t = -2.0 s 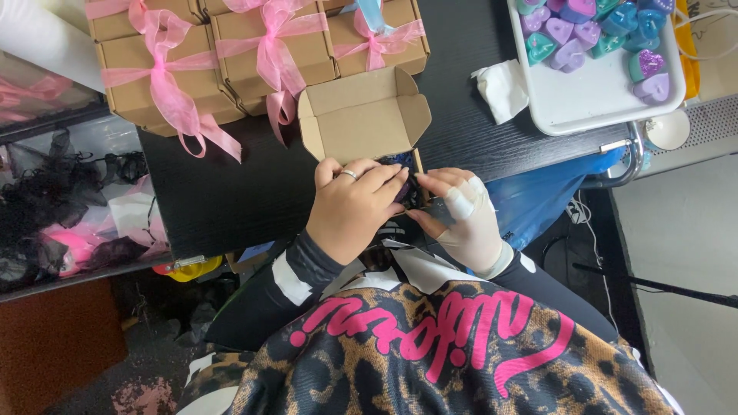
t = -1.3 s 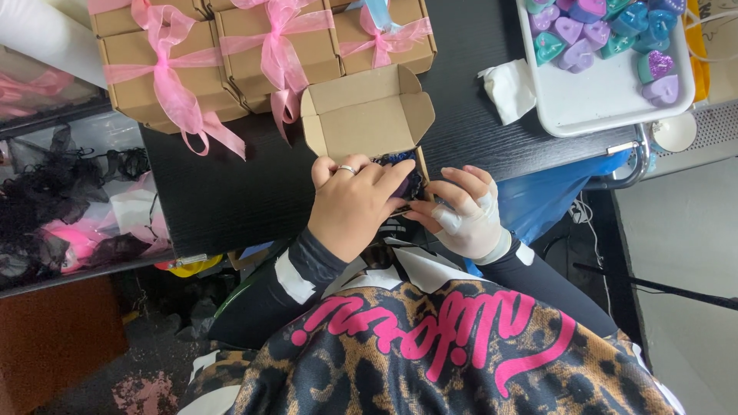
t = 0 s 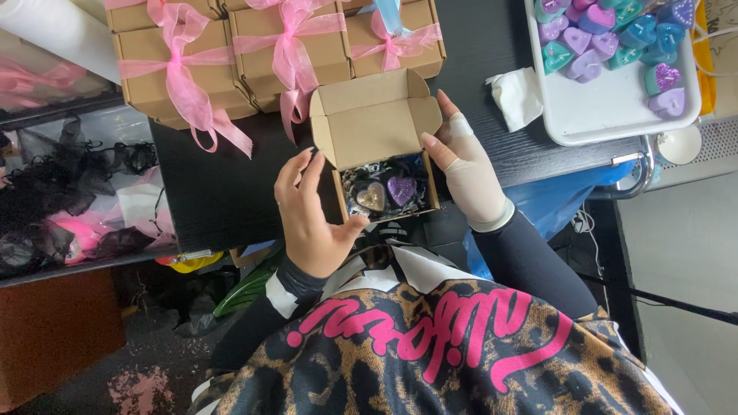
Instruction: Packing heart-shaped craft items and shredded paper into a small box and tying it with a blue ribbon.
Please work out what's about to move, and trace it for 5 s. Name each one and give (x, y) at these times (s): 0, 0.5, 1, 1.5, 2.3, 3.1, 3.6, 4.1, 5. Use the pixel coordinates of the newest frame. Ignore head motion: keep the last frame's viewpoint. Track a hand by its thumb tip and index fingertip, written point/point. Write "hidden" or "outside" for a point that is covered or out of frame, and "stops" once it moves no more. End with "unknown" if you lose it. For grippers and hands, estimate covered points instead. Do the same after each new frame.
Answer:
small brown cardboard box: (379, 156) (390, 163) (394, 182) (387, 196) (381, 183) (390, 195) (398, 164) (406, 166) (406, 166)
left hand: (376, 213)/(332, 158) (385, 233)/(310, 166) (390, 225)/(324, 151) (373, 224)/(341, 157) (364, 213)/(305, 152) (382, 235)/(358, 183) (396, 207)/(372, 143) (458, 269)/(472, 262) (446, 227)/(450, 206)
right hand: (427, 140)/(441, 94) (433, 160)/(444, 111) (432, 212)/(432, 132) (418, 230)/(429, 165) (401, 205)/(433, 127) (432, 207)/(438, 201) (507, 214)/(555, 208) (499, 203)/(491, 199) (493, 217)/(487, 213)

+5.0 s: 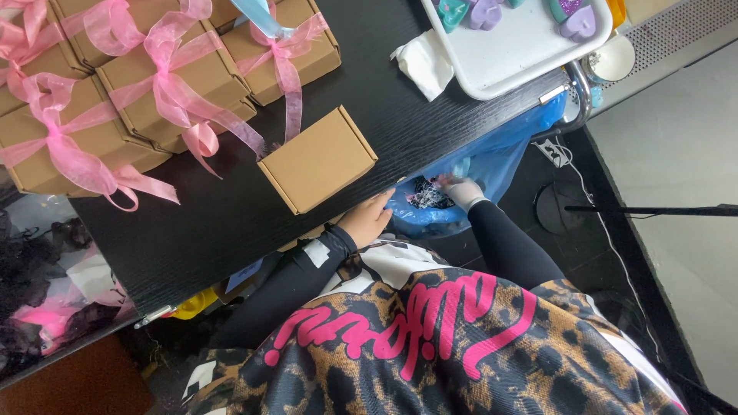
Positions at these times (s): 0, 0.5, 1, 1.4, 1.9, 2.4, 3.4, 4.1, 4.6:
small brown cardboard box: (317, 160) (317, 160) (317, 160) (317, 160) (317, 160) (317, 160) (321, 155) (289, 201) (342, 237)
light blue satin ribbon: hidden (449, 180) (391, 234) (385, 245) (349, 260) (343, 257) (304, 270) hidden hidden
left hand: (389, 210)/(390, 188) (390, 210)/(388, 189) (390, 214)/(408, 194) (382, 257)/(382, 253) (284, 317)/(293, 298) (342, 279)/(317, 247) (243, 299)/(253, 276) (258, 240)/(274, 233) (285, 267)/(285, 221)
right hand: (450, 182)/(444, 179) (456, 183)/(464, 177) (426, 235)/(434, 229) (407, 246)/(400, 229) (407, 213)/(383, 199) (330, 272)/(285, 289) (338, 202)/(301, 132) (310, 281)/(295, 189) (331, 244)/(310, 222)

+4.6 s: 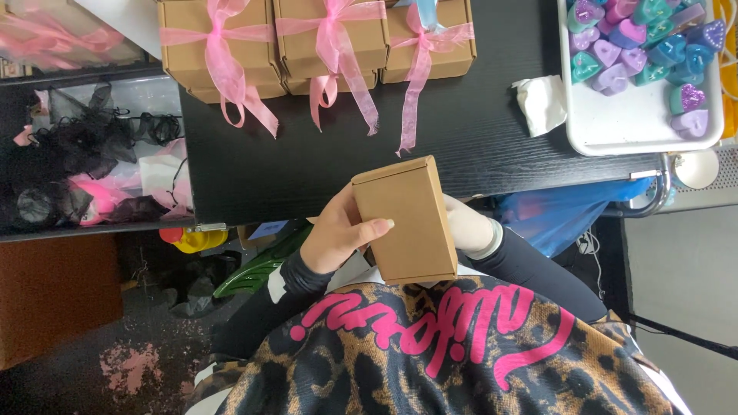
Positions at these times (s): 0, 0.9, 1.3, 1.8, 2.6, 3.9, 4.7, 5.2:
small brown cardboard box: (405, 221) (398, 184) (403, 182) (394, 189) (396, 195) (394, 184) (422, 164) (432, 172)
light blue satin ribbon: hidden (451, 197) (442, 160) (434, 174) (441, 154) (462, 146) (446, 133) (428, 167)
left hand: (386, 220)/(389, 182) (382, 175)/(338, 123) (352, 180)/(329, 107) (457, 183)/(473, 116) (409, 244)/(406, 137) (405, 233)/(425, 152) (433, 167)/(436, 124) (420, 176)/(427, 120)
right hand: (415, 219)/(396, 194) (406, 188)/(404, 123) (410, 184)/(411, 128) (409, 194)/(409, 169) (451, 131)/(428, 136) (510, 158)/(534, 90) (392, 238)/(350, 206) (442, 132)/(439, 101)

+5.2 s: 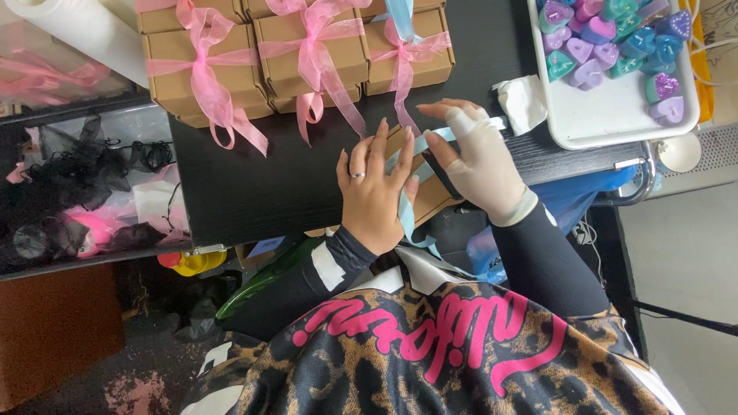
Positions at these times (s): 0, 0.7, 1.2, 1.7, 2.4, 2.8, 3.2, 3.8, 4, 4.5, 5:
small brown cardboard box: (421, 182) (413, 178) (413, 178) (418, 187) (426, 191) (439, 213) (461, 222) (452, 214) (449, 214) (441, 217) (436, 217)
light blue satin ribbon: (415, 179) (393, 180) (399, 172) (401, 182) (408, 186) (426, 210) (446, 223) (439, 216) (435, 217) (432, 217) (428, 218)
left hand: (408, 188)/(410, 134) (382, 171)/(379, 147) (379, 169)/(382, 146) (386, 167)/(388, 147) (391, 176)/(391, 157) (383, 195)/(390, 175) (353, 214)/(363, 215) (322, 202)/(332, 226) (305, 186)/(347, 213) (375, 236)/(376, 233) (381, 231)/(377, 228)
right hand: (425, 145)/(420, 116) (406, 149)/(420, 131) (438, 173)/(454, 173) (438, 220)/(445, 227) (456, 208)/(444, 218) (483, 220)/(482, 234) (520, 221)/(518, 229) (507, 212)/(506, 221) (501, 212)/(509, 223) (491, 215)/(502, 226) (483, 215)/(494, 228)

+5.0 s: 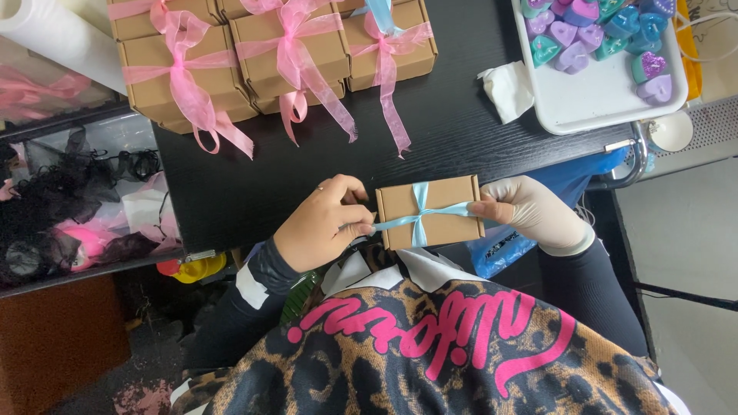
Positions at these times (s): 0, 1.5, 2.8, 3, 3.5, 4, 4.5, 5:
small brown cardboard box: (429, 212) (412, 220) (439, 227) (421, 226) (402, 216) (385, 195) (389, 196) (383, 194)
light blue satin ribbon: (420, 213) (403, 221) (436, 229) (412, 228) (403, 224) (395, 216) (400, 218) (392, 214)
left hand: (372, 229)/(368, 226) (378, 235)/(365, 226) (363, 233)/(386, 231) (362, 220)/(387, 227) (377, 224)/(380, 221) (372, 217)/(356, 217) (377, 219)/(363, 217) (370, 216)/(350, 217)
right hand: (476, 208)/(488, 220) (450, 215)/(467, 229) (490, 211)/(507, 223) (469, 213)/(489, 226) (463, 227)/(492, 236) (439, 212)/(425, 197) (413, 225)/(418, 210) (432, 220)/(437, 202)

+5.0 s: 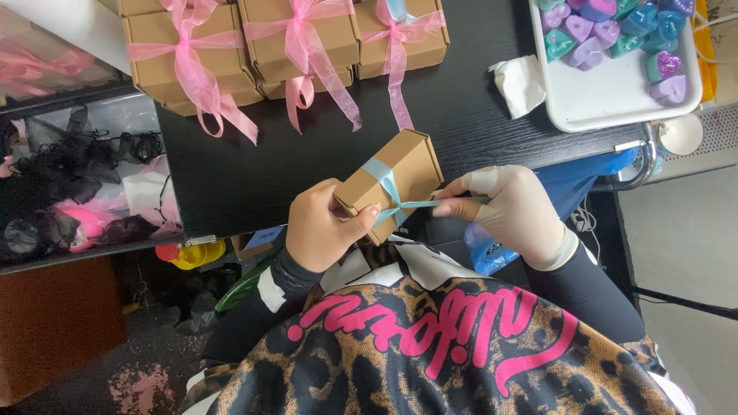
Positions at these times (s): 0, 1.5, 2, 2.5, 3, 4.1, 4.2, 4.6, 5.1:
small brown cardboard box: (390, 186) (396, 210) (401, 216) (374, 208) (363, 212) (389, 170) stops
light blue satin ribbon: (399, 206) (398, 222) (398, 222) (364, 210) (353, 213) (383, 161) (383, 161) (392, 158) (394, 157)
left hand: (377, 207)/(356, 208) (372, 228)/(367, 222) (367, 215)/(375, 199) (317, 193)/(360, 185) (299, 184)/(350, 186) (379, 171)/(331, 121) (380, 174)/(329, 121) (419, 196)/(419, 178) (413, 178)/(415, 170)
right hand: (439, 214)/(445, 196) (428, 201)/(454, 198) (436, 200)/(458, 199) (433, 206)/(437, 207) (426, 216)/(437, 217) (424, 166)/(436, 176) stops

